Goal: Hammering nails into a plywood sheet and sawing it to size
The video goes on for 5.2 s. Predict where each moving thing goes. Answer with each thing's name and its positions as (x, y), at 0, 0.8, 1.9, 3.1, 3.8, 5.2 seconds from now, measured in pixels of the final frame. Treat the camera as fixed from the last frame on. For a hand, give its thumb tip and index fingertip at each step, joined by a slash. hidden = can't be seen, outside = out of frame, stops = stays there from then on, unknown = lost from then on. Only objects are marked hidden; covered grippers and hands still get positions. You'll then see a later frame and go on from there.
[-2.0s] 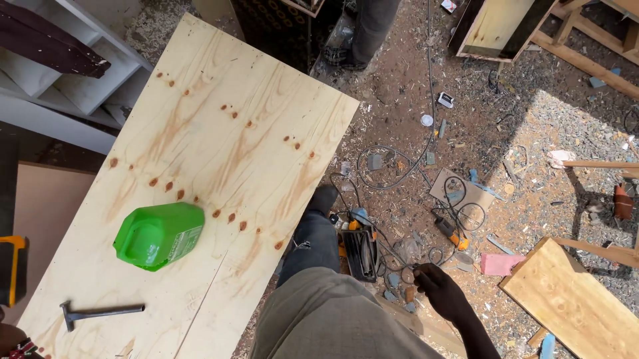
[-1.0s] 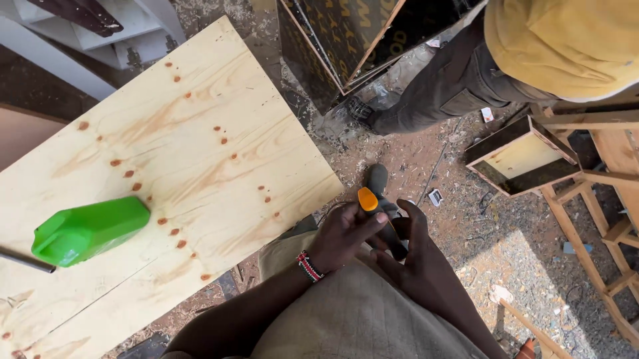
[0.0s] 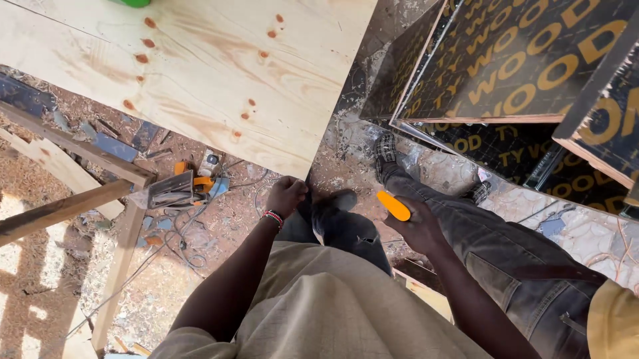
hand saw with orange and black handle: (391, 204) (389, 167) (411, 180) (372, 141) (333, 144) (330, 148)
left hand: (303, 181)/(305, 186) (298, 156)/(284, 173) (296, 158)/(287, 168) (300, 159)/(281, 178) (297, 158)/(284, 174) (300, 163)/(290, 175)
right hand: (387, 215)/(390, 215) (388, 172)/(395, 177) (417, 192)/(431, 198) (384, 137)/(397, 145) (332, 148)/(345, 156) (338, 149)/(350, 152)

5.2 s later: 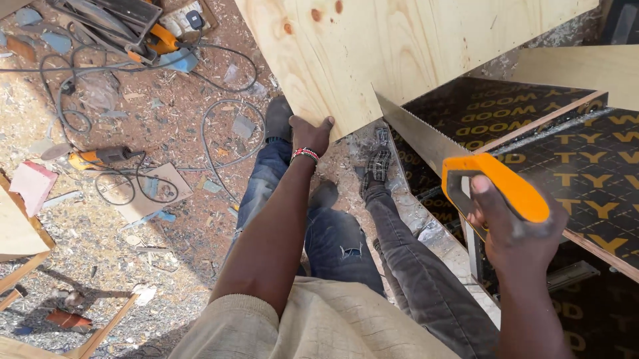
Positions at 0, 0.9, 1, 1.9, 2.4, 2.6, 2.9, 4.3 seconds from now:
hand saw with orange and black handle: (459, 165) (408, 94) (390, 70) (421, 85) (384, 29) (391, 40) (388, 12) outside
left hand: (331, 118)/(305, 120) (335, 117)/(308, 119) (334, 118)/(306, 121) (333, 115)/(301, 111) (298, 42)/(274, 49) (297, 38)/(273, 46) (298, 42)/(270, 49) (297, 41)/(275, 51)
right hand: (478, 178)/(481, 191) (412, 92)/(415, 112) (388, 64)/(393, 80) (435, 88)/(439, 103) (391, 21)/(392, 40) (408, 29)/(412, 56) outside/(411, 40) outside

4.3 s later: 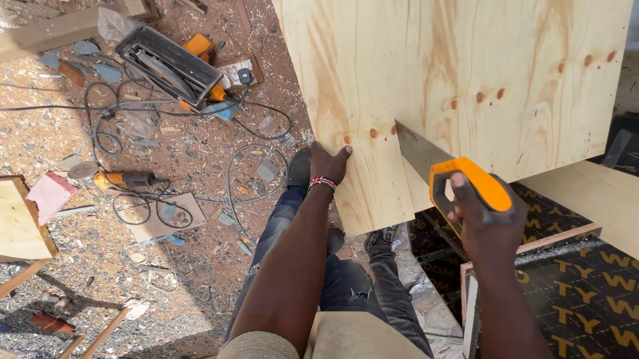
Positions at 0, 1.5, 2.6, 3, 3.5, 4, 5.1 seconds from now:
hand saw with orange and black handle: (444, 170) (442, 138) (397, 37) outside (416, 33) (437, 36) outside
left hand: (349, 149)/(325, 146) (347, 149)/(324, 147) (349, 147)/(328, 148) (349, 148)/(329, 148) (348, 148)/(329, 150) (350, 147)/(326, 147) (350, 153)/(334, 158)
right hand: (458, 176)/(459, 192) (464, 142)/(463, 167) (411, 30)/(415, 58) outside/(406, 13) (450, 10)/(447, 53) (473, 12)/(469, 71) outside

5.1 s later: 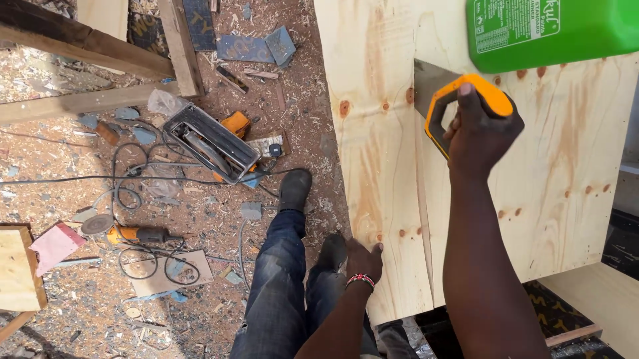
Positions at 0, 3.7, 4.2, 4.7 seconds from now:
hand saw with orange and black handle: (447, 98) (369, 157) (295, 16) outside
left hand: (379, 245)/(361, 245) (439, 333)/(367, 259) (395, 161)/(362, 171) outside

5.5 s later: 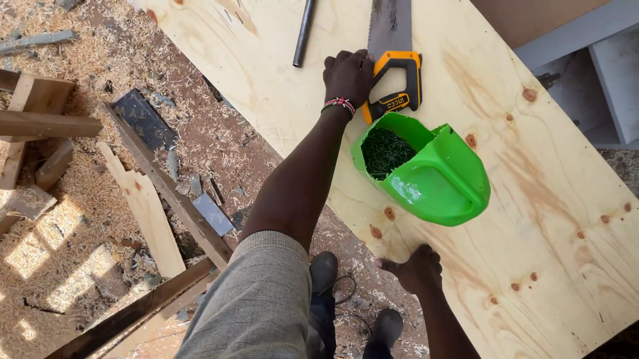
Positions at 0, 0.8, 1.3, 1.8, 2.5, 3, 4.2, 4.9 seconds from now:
metal hammer: (305, 28) (242, 29) (250, 42) (239, 68) (279, 158) (389, 319) outside outside
bunch of small nails: hidden hidden hidden hidden (260, 124) (370, 264) (513, 347) hidden
left hand: (365, 53)/(368, 54) (253, 45)/(251, 55) (257, 50)/(256, 62) (255, 88)/(254, 100) (300, 188)/(302, 193) (386, 338)/(378, 329) (507, 339)/(516, 327) (498, 299)/(507, 296)
right hand: (377, 261)/(424, 253) (379, 263)/(428, 256) (378, 263)/(430, 253) (378, 261)/(431, 251) (375, 268)/(427, 255) (414, 273)/(419, 271) outside outside

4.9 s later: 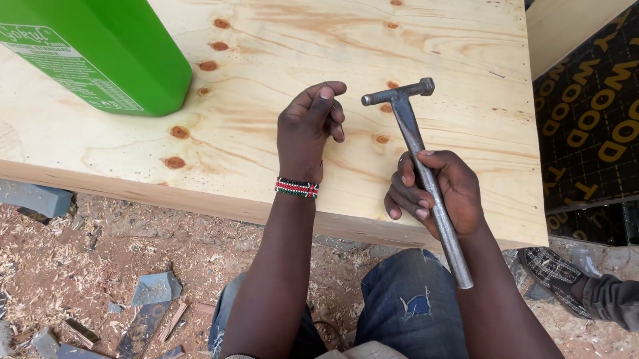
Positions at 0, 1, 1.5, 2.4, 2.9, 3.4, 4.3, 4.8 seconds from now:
metal hammer: (421, 165) (481, 204) (472, 311) (510, 284) (447, 242) (417, 235) (550, 213) (411, 218)
small nail: hidden hidden (274, 88) (316, 202) (352, 206) (350, 216) stops
bunch of small nails: hidden (279, 110) (295, 117) stops
left hand: (330, 92)/(344, 87) (296, 99)/(302, 97) (278, 94)/(269, 77) (316, 205)/(316, 206) (350, 209)/(352, 206) (349, 212)/(351, 207) (347, 217)/(350, 208) (313, 221)/(323, 186)
right hand: (423, 155)/(407, 185) (483, 203)/(450, 212) (458, 350)/(455, 345) outside/(440, 320) (485, 315)/(478, 244) (466, 287)/(436, 227) (523, 300)/(541, 235) (454, 278)/(436, 223)

